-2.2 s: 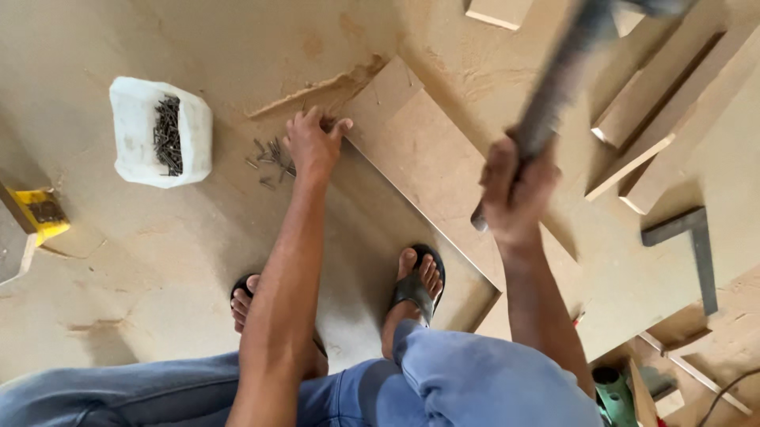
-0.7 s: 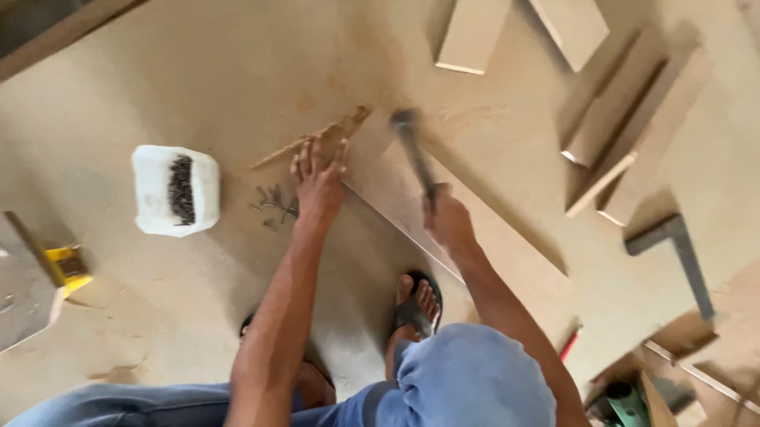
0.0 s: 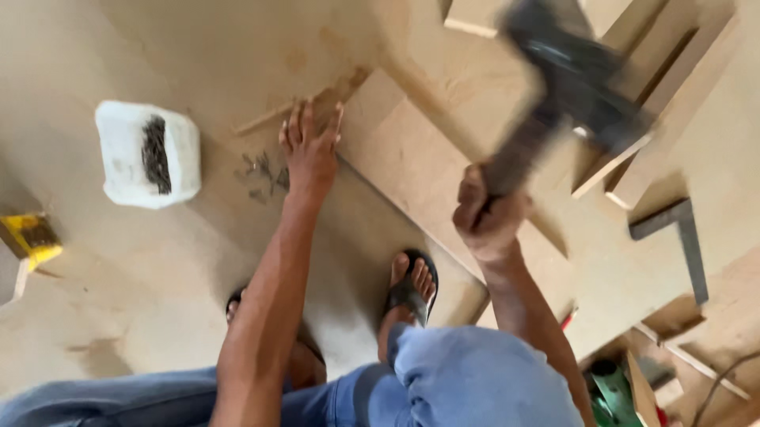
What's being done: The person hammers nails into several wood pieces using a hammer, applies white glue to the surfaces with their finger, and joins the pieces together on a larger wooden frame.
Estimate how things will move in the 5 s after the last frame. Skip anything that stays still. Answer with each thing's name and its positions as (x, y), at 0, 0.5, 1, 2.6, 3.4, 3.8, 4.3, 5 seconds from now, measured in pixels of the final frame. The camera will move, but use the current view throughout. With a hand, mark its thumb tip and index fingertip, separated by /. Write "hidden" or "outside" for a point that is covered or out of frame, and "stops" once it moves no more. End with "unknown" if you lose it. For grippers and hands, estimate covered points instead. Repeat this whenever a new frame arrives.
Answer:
ball-peen hammer: (540, 119) (577, 157) (438, 133) (383, 155) (432, 174) (448, 182) (388, 164) (464, 163)
long wooden board with nailed end piece: (433, 178) (433, 178) (433, 178) (438, 176) (427, 183) (410, 167) (418, 170) (411, 172)
left hand: (334, 139)/(336, 111) (334, 141)/(336, 113) (345, 158)/(322, 117) (313, 146)/(337, 107) (310, 159)/(338, 119) (311, 160)/(336, 116) (314, 163)/(336, 119) (308, 166)/(333, 125)
right hand: (490, 178)/(472, 187) (472, 182)/(470, 182) (430, 169)/(440, 170) (398, 189)/(404, 186) (412, 209)/(411, 203) (414, 218)/(414, 214) (399, 201)/(400, 202) (425, 210)/(437, 206)

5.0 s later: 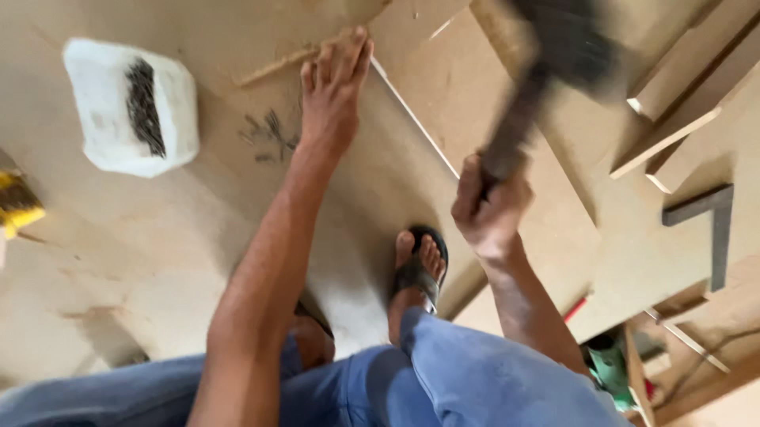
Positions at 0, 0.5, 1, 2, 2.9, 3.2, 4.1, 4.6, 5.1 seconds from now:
ball-peen hammer: (528, 101) (469, 84) (505, 88) (491, 69) (469, 54) (523, 55) (599, 92) (651, 87) (601, 66)
long wooden board with nailed end piece: (475, 113) (450, 91) (461, 91) (478, 98) stops
left hand: (329, 82)/(363, 30) (335, 87)/(336, 22) (369, 99)/(377, 61) (413, 105)/(407, 70) (400, 101)/(394, 65) (398, 99)/(396, 67) (396, 102)/(393, 72) (398, 101)/(397, 71) (391, 106)/(393, 74)
right hand: (469, 154)/(483, 151) (449, 129)/(460, 128) (474, 118)/(470, 128) (483, 102)/(485, 104) (493, 74)/(473, 100) (495, 99)/(481, 98) (484, 113)/(482, 112) (519, 123)/(506, 114) (477, 97)/(489, 98)

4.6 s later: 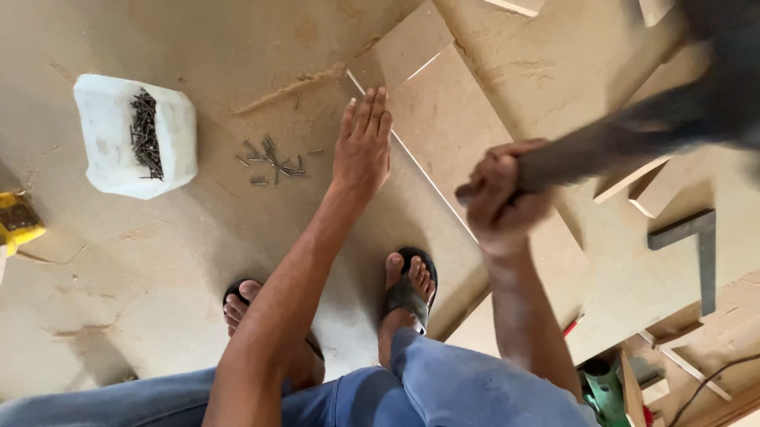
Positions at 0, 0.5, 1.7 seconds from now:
ball-peen hammer: (617, 136) (573, 112) (479, 166)
left hand: (386, 134)/(385, 107) (379, 138)/(380, 109) (366, 136)/(382, 111)
right hand: (494, 169)/(484, 156) (457, 139)/(469, 139) (431, 89)/(435, 55)

